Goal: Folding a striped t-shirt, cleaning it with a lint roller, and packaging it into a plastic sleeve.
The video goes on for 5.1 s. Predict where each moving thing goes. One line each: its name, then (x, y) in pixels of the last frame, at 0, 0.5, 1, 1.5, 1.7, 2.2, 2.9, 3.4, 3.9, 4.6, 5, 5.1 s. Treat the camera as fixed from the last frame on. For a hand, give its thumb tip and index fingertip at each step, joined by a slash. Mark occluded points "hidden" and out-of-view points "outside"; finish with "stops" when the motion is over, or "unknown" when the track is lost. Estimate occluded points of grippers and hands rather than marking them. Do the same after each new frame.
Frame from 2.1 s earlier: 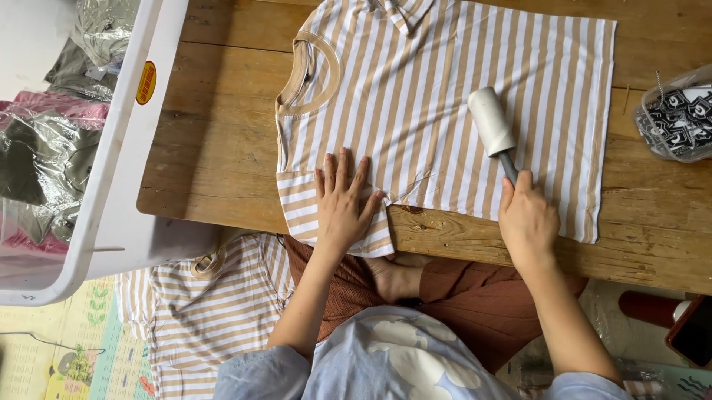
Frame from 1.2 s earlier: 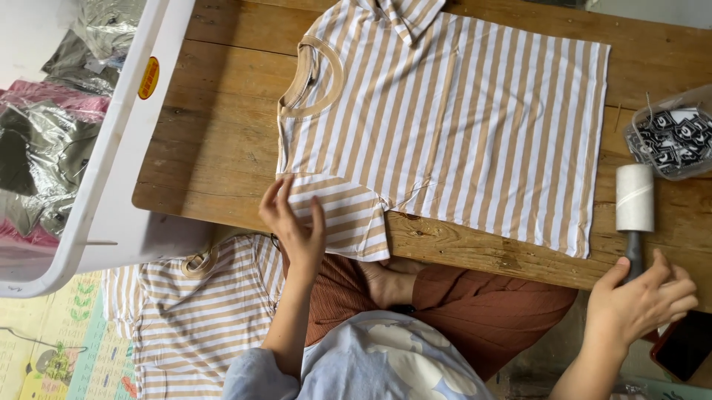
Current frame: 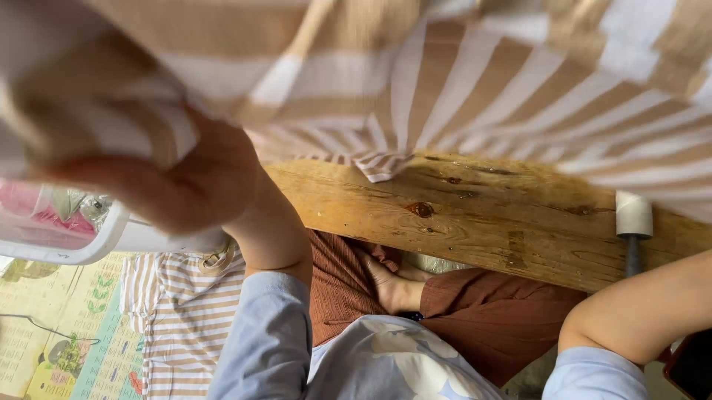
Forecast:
beige and white striped t-shirt: (412, 83) (451, 125) (468, 114) (465, 128) (470, 129) (464, 127) (456, 126) (452, 131) (458, 126) (459, 118) stops
white lint roller with gray handle: (634, 228) (634, 228) (634, 228) (631, 219) (449, 196) (454, 159) (393, 84) (424, 6) (551, 93) (618, 153) (549, 206) (616, 216)
left hand: (137, 148)/(71, 166) (402, 16)/outside (402, 88)/(386, 57) (344, 111)/(339, 90) (346, 110)/(339, 87) (333, 104)/(331, 89) (354, 117)/(332, 78) (369, 129)/(357, 93) (372, 126)/(360, 90) stops

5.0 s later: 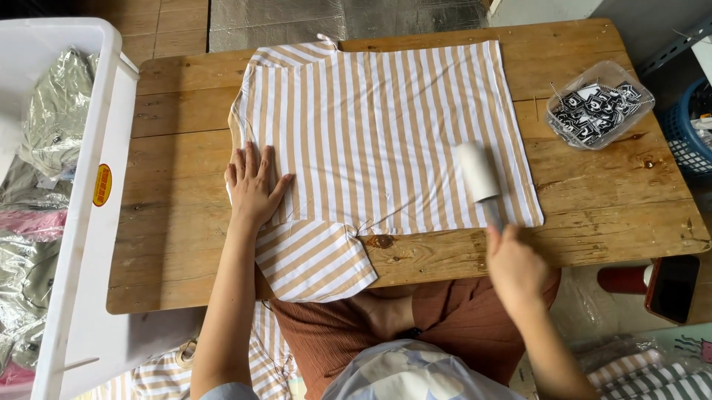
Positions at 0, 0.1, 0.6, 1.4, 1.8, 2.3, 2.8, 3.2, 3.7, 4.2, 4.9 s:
white lint roller with gray handle: (483, 190) (541, 180) (290, 247) (533, 179) (570, 176) stops
left hand: (292, 174)/(268, 144) (290, 174)/(268, 145) (212, 165)/(235, 149) (228, 163)/(230, 147) (256, 254)/(229, 237) (298, 308)/(296, 303) (260, 315)/(257, 303) (254, 125)/(245, 102) (238, 188)/(228, 179) (236, 188)/(229, 179) (238, 201)/(232, 197)
right hand: (487, 230)/(508, 235) (527, 220)/(546, 233) (325, 271)/(342, 257) (552, 227)/(569, 228) (569, 230)/(587, 209) (535, 234)/(531, 220) (549, 231)/(544, 222) (525, 151)/(519, 132) (503, 184)/(498, 168) (506, 182)/(504, 168) (504, 200)/(500, 187)

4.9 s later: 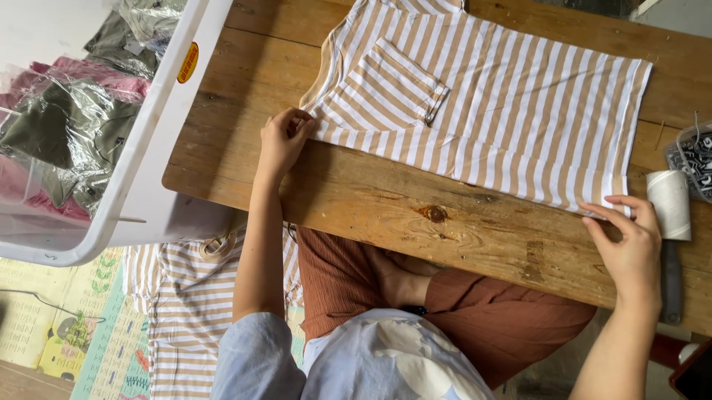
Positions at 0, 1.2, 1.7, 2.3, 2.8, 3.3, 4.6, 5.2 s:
beige and white striped t-shirt: (473, 102) (456, 156) (455, 171) (454, 173) (450, 182) (455, 176) (458, 171) (459, 163)
left hand: (312, 121)/(307, 116) (370, 205)/(343, 157) (401, 37)/(382, 7) (402, 14)/outside (325, 174)/(331, 154) (356, 80)/(366, 68) (343, 58)/(342, 59) (415, 78)/(416, 69)
right hand: (587, 218)/(591, 204) (539, 253)/(556, 212) (590, 161)/(601, 131) (609, 133)/(612, 124) (614, 206)/(608, 185) (610, 176)/(615, 160) (610, 144)/(608, 137) (530, 120)/(529, 105)

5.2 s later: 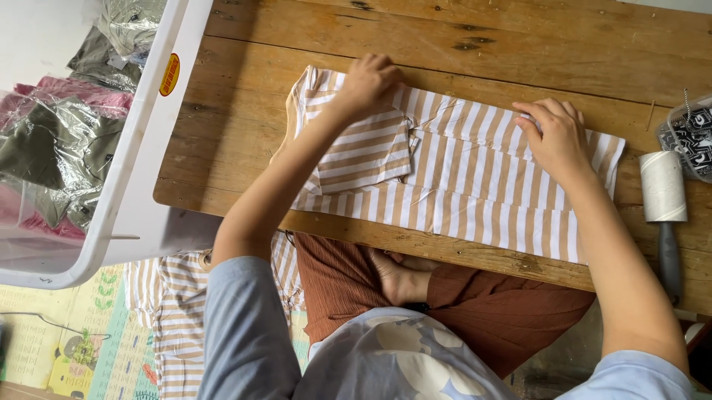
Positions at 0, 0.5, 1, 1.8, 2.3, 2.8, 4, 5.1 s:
beige and white striped t-shirt: (451, 167) (450, 164) (447, 170) (448, 171) (434, 160) (436, 171) (356, 158) (366, 149)
left hand: (398, 84)/(400, 76) (446, 83)/(439, 76) (369, 120)/(349, 81) (474, 232)/(478, 185) (599, 263)/(607, 261) (559, 257)/(570, 234) (299, 193)/(271, 172) (386, 162)/(350, 111)
right hand: (518, 121)/(516, 105) (522, 103)/(519, 101) (553, 158)/(578, 129) (607, 203)/(630, 181) (608, 148)/(620, 138) (594, 13)/outside (357, 102)/(351, 69) (452, 109)/(473, 103)

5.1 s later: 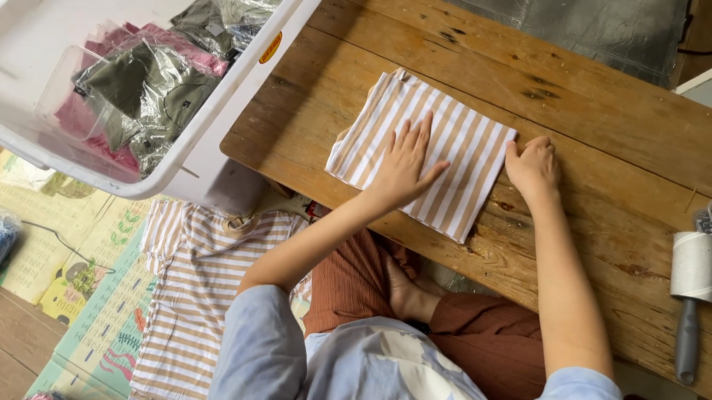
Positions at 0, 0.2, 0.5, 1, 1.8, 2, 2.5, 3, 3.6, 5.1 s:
beige and white striped t-shirt: (425, 153) (425, 153) (421, 150) (423, 146) (466, 162) (517, 128) (489, 156) (496, 179) (494, 192) (485, 197)
left hand: (449, 163)/(431, 111) (439, 193)/(430, 167) (445, 184)/(427, 164) (437, 163)/(422, 159) (424, 106)/(426, 116) (420, 91)/(432, 106) (418, 66)/(449, 81) (483, 214)/(488, 167) (471, 222)/(481, 175) (501, 137)/(502, 133)
right hand: (507, 143)/(527, 144) (496, 149)/(513, 152) (494, 148)/(525, 125) (483, 136)/(500, 129) (438, 250)/(461, 209) (554, 194)/(591, 155) (524, 216)/(545, 197) (537, 254)/(561, 221) outside (516, 135)/(516, 132)

